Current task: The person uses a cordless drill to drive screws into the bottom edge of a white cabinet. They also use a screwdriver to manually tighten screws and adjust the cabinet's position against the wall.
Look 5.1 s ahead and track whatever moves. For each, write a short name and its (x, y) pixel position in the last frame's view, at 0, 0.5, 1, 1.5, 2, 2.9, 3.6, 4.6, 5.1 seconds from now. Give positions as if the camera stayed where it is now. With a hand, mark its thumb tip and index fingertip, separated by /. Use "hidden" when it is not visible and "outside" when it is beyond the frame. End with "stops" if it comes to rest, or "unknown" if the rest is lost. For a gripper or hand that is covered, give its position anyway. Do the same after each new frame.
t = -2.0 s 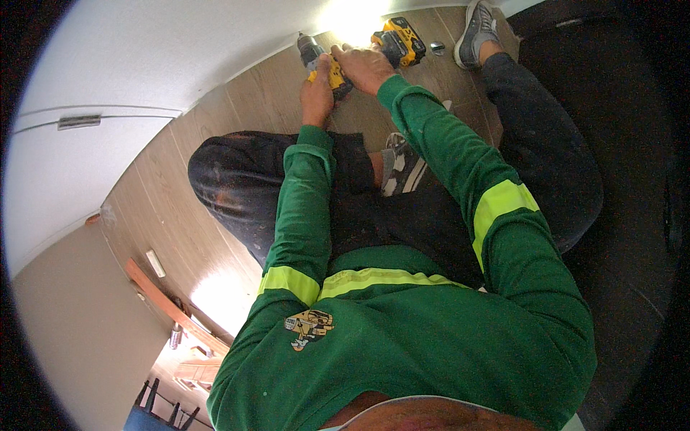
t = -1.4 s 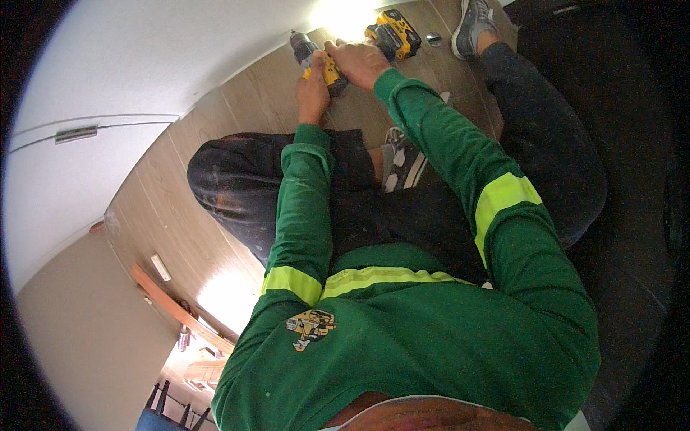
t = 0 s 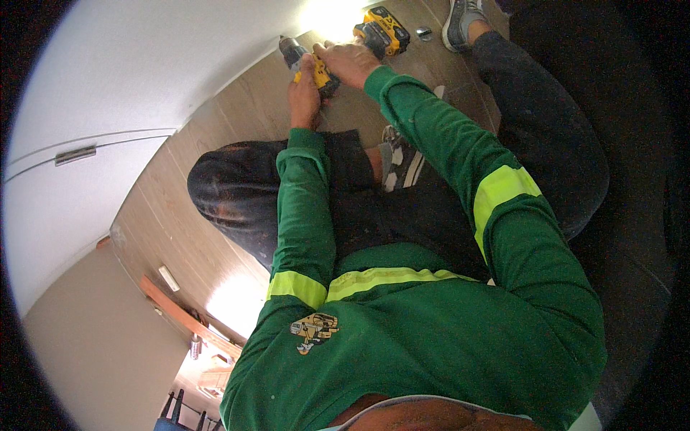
yellow and black cordless drill: (337, 57) (338, 56) (337, 56) (337, 56) (335, 56) (338, 56) (343, 57) (334, 42) outside
left hand: (308, 56)/(321, 75) (308, 55)/(322, 71) (308, 56)/(322, 70) (307, 55)/(320, 68) (304, 57)/(320, 70) (308, 58)/(321, 79) (309, 61)/(328, 76) (271, 95)/(257, 81) (202, 183)/(204, 193)
right hand: (327, 60)/(323, 48) (327, 58)/(324, 48) (325, 59)/(323, 50) (325, 60)/(320, 49) (323, 61)/(320, 51) (326, 62)/(323, 52) (335, 61)/(333, 54) (340, 54)/(330, 31) (281, 10)/outside

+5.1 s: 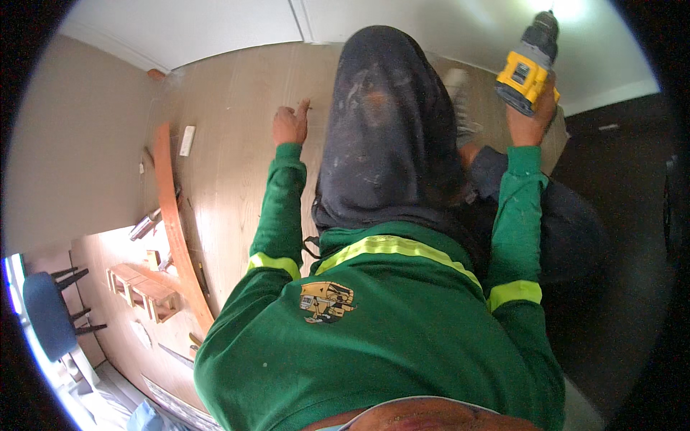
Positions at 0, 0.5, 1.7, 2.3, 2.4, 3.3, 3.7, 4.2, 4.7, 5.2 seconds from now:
yellow and black cordless drill: (528, 78) (521, 97) (508, 115) (505, 109) (504, 110) (506, 113) (493, 112) (488, 109) (485, 110) (467, 109)
small thin metal screw: (309, 108) hidden (413, 51) hidden hidden (410, 49) hidden hidden hidden hidden
left hand: (305, 104)/(291, 114) (260, 55)/(254, 64) (412, 55)/(414, 59) (408, 47)/(404, 47) (415, 48)/(411, 50) (406, 49)/(410, 54) (411, 50)/(413, 53) (409, 48)/(408, 51) (415, 50)/(417, 56) (425, 79)/(416, 94)
right hand: (510, 78)/(531, 66) (508, 94)/(524, 88) (493, 112)/(500, 107) (485, 107)/(502, 103) (486, 108)/(503, 101) (487, 110)/(502, 104) (482, 115)/(498, 104) (476, 115)/(492, 99) (476, 121)/(489, 102) (464, 114)/(465, 103)

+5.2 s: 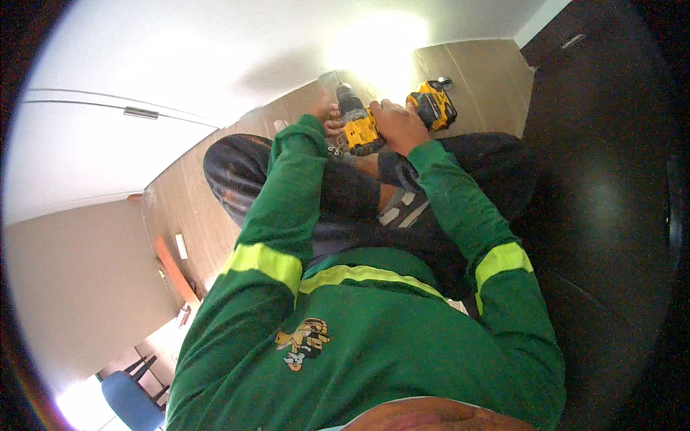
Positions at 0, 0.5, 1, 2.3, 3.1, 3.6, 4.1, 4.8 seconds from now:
yellow and black cordless drill: (386, 117) (364, 102) (364, 103) (363, 97) stops
left hand: (343, 99)/(343, 117) (342, 92)/(332, 120) (345, 93)/(335, 115) (338, 88)/(327, 109) (334, 90)/(324, 107) (336, 89)/(325, 107) (334, 89)/(325, 107) (336, 89)/(320, 110)
right hand: (385, 124)/(380, 113) (358, 105)/(356, 98) (359, 105)/(356, 97) (360, 101)/(350, 90) stops

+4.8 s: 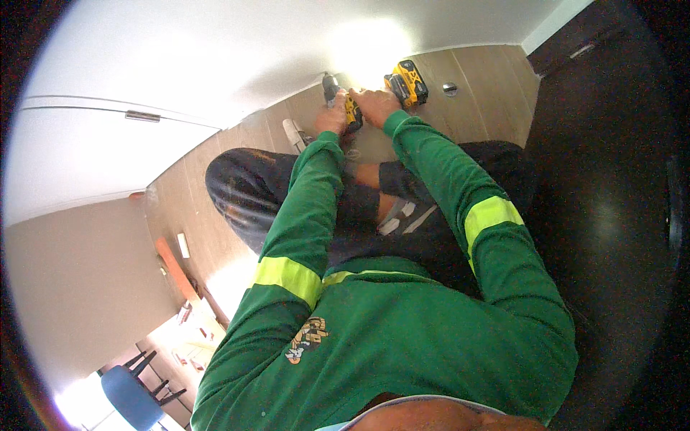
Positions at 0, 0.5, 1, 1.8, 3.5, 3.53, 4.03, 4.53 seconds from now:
yellow and black cordless drill: (369, 99) (381, 109) (444, 109) (502, 109) (486, 108) (485, 107) (480, 106) (477, 104)
left hand: (345, 91)/(327, 111) (356, 99)/(345, 124) (404, 131)/(403, 113) (408, 108)/(404, 99) (328, 81)/(332, 85) (327, 81)/(330, 86) (320, 74)/(325, 77) (329, 77)/(333, 82)
right hand: (363, 103)/(356, 93) (375, 111)/(370, 103) (447, 118)/(444, 91) (477, 97)/(491, 88) (458, 105)/(469, 98) (456, 105)/(467, 97) (450, 106)/(461, 96) (448, 109)/(457, 98)

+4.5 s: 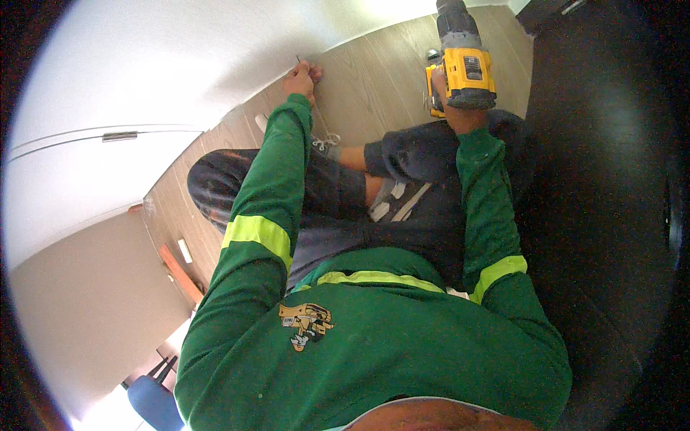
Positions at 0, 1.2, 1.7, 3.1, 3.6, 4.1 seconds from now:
yellow and black cordless drill: (463, 71) (457, 72) (465, 77) (500, 74) (506, 55) (505, 65)
left hand: (304, 62)/(309, 66) (297, 53)/(302, 58) (303, 62)/(307, 64) (176, 208)/(184, 190) (243, 289)/(235, 293) (213, 328)/(208, 337)
right hand: (430, 80)/(439, 67) (432, 82)/(433, 65) (435, 79)/(445, 67) (521, 61)/(509, 55) (502, 59)/(511, 54) (502, 50)/(508, 37)

